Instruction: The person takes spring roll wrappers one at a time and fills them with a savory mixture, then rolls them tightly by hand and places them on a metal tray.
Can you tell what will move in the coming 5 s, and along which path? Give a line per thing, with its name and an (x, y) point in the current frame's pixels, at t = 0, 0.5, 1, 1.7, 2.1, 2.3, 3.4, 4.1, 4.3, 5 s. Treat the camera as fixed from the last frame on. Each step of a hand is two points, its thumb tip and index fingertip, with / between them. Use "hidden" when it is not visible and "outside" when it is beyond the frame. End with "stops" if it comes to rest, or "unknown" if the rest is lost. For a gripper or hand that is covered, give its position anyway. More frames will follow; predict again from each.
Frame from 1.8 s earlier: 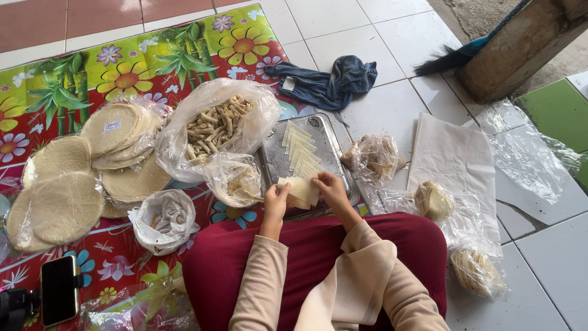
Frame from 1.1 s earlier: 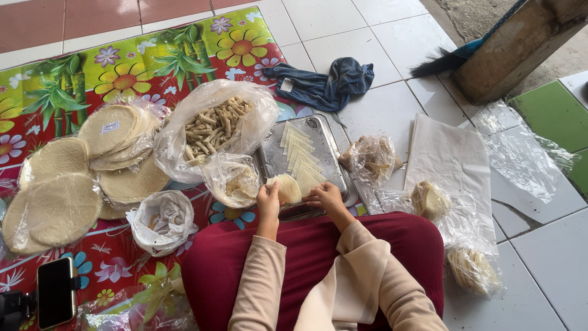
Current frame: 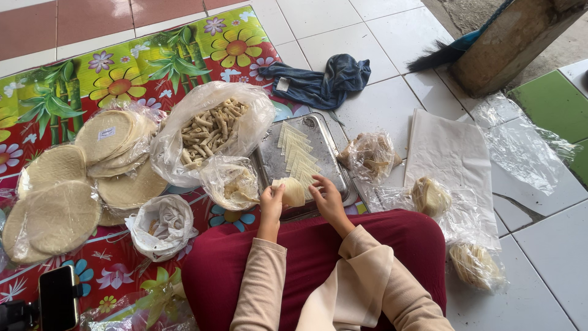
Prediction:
stack of cut spring roll wrappers: (289, 191) (293, 194) (287, 190) (277, 187) (279, 187) (284, 188) (427, 207) stops
left hand: (282, 185)/(283, 189) (288, 187)/(290, 188) (280, 186)/(281, 187) (268, 182)/(269, 185) (270, 182)/(271, 185) (276, 183)/(277, 184) (281, 185)/(283, 184) (163, 200)/(166, 195) (166, 200)/(169, 195) (188, 183)/(192, 180)
right hand: (311, 188)/(314, 177) (305, 189)/(309, 174) (313, 184)/(314, 182) (321, 196)/(322, 197) (324, 195)/(328, 192) (323, 191)/(329, 187) (475, 213)/(481, 207) (524, 243)/(524, 238) (399, 187)/(396, 180) (234, 192)/(233, 190)

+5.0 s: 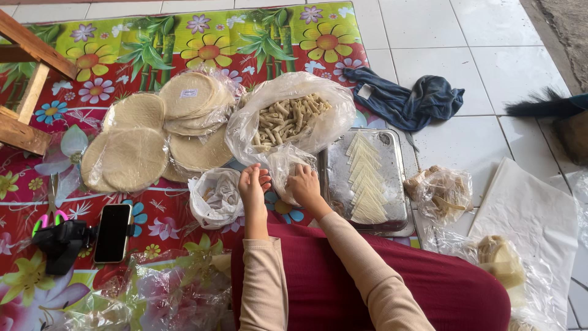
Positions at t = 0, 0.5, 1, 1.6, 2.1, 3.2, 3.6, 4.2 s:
white plastic spoon: (301, 187) (299, 182) (326, 180) (299, 179) (304, 187) stops
left hand: (255, 168)/(260, 166) (257, 170)/(261, 167) (288, 178)/(290, 176) (278, 177)/(275, 172) (355, 219)/(349, 196) (359, 219)/(354, 190) stops
right hand: (292, 186)/(290, 184) (291, 187)/(288, 184) (346, 186)/(333, 172) (307, 184)/(295, 172) (381, 225)/(367, 197) (392, 215)/(363, 205) (398, 215)/(370, 214) (388, 217)/(363, 193)

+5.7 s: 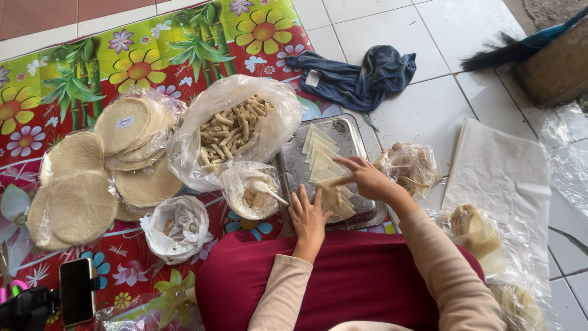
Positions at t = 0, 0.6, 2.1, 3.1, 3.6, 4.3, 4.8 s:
right hand: (361, 179)/(327, 183) (354, 170)/(322, 157) (357, 180)/(323, 180) (310, 174)/(294, 171) (254, 199)/(252, 197) (334, 173)/(315, 176) (348, 169)/(321, 167)

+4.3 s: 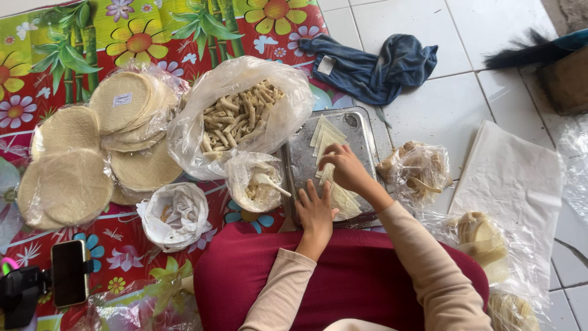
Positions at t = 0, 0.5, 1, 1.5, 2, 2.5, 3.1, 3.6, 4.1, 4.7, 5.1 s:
left hand: (337, 211)/(325, 181) (337, 211)/(326, 182) (337, 211)/(325, 182) (339, 209)/(327, 180) (331, 198)/(324, 181) (337, 208)/(326, 180) (338, 208)/(327, 180) (339, 209)/(328, 180) (339, 209)/(328, 180) (336, 199)/(329, 180) (337, 196)/(328, 173)
right hand: (343, 168)/(322, 170) (358, 164)/(330, 161) (340, 150)/(315, 140) (260, 185)/(260, 179) (280, 184)/(260, 189) (338, 150)/(334, 148) (357, 156)/(326, 145) (353, 149)/(323, 139) (360, 145)/(328, 133) (265, 182)/(254, 179) (265, 183)/(258, 184)

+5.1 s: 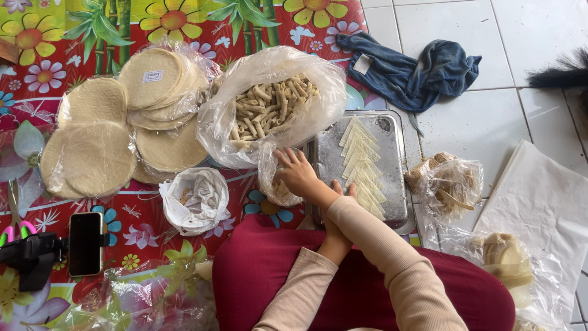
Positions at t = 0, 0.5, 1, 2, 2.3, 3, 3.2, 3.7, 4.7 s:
right hand: (284, 180)/(277, 181) (286, 193)/(274, 189) (369, 154)/(344, 139) (371, 142)/(373, 130) (376, 150)/(357, 130) (377, 132)/(350, 116) (376, 133)/(353, 111) (359, 115)/(357, 106) (350, 134)/(356, 115)

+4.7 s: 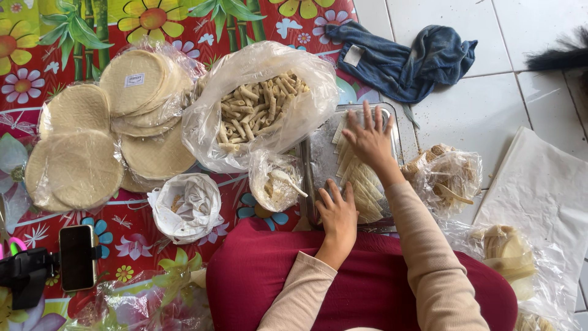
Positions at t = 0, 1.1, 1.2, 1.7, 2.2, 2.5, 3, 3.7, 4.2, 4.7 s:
right hand: (343, 133)/(348, 113) (349, 146)/(355, 124) (346, 153)/(349, 133) (341, 127)/(345, 109) (362, 124)/(363, 103) (360, 158)/(347, 133) (378, 166)/(360, 145) (367, 171)/(352, 149) (291, 181)/(272, 182) (280, 195)/(274, 192)

